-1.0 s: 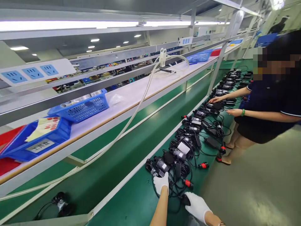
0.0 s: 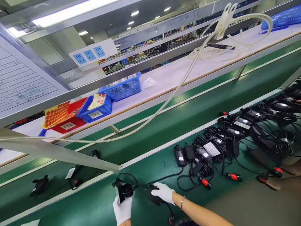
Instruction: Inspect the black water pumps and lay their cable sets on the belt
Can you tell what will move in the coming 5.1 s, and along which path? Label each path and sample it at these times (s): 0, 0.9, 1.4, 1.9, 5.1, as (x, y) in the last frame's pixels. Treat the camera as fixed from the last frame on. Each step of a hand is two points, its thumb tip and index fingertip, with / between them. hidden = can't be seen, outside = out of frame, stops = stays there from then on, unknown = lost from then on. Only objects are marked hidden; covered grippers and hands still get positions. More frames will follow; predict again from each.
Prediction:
black water pump with cable set: (143, 193) (140, 185) (138, 183) (200, 165) (162, 172)
right hand: (151, 189)/(152, 187) (167, 145)/(170, 144) (202, 125)/(194, 129) (205, 153)/(204, 149) (192, 191)/(188, 196)

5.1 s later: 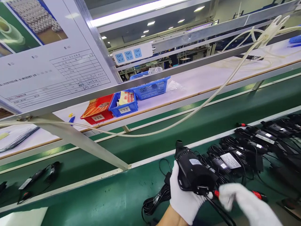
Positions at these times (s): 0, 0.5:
left hand: (179, 158)/(195, 165) (184, 166)/(183, 155)
right hand: (232, 196)/(222, 202) (197, 169)/(189, 158)

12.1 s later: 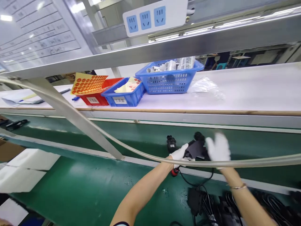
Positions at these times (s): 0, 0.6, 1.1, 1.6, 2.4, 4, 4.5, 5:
black water pump with cable set: (190, 151) (188, 149) (184, 153) (181, 156) (177, 154) (155, 143) (149, 136) (147, 137)
right hand: (207, 137)/(209, 131) (196, 127)/(194, 123) (187, 153)/(186, 148) (193, 143)/(186, 152) (192, 139)/(184, 150) (176, 140)/(174, 135) (169, 137)/(168, 131) (161, 140)/(159, 135)

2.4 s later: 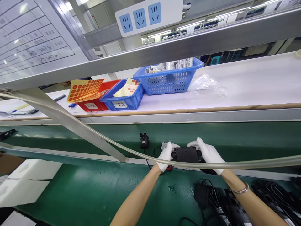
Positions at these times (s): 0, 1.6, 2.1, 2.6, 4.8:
black water pump with cable set: (183, 154) (158, 143) (152, 137) (150, 138) (127, 146)
left hand: (171, 140)/(182, 149) (139, 174)/(140, 169) unknown
right hand: (196, 137)/(188, 148) (178, 138)/(176, 133) (171, 136)/(170, 130) (164, 139)/(161, 134) outside/(206, 222)

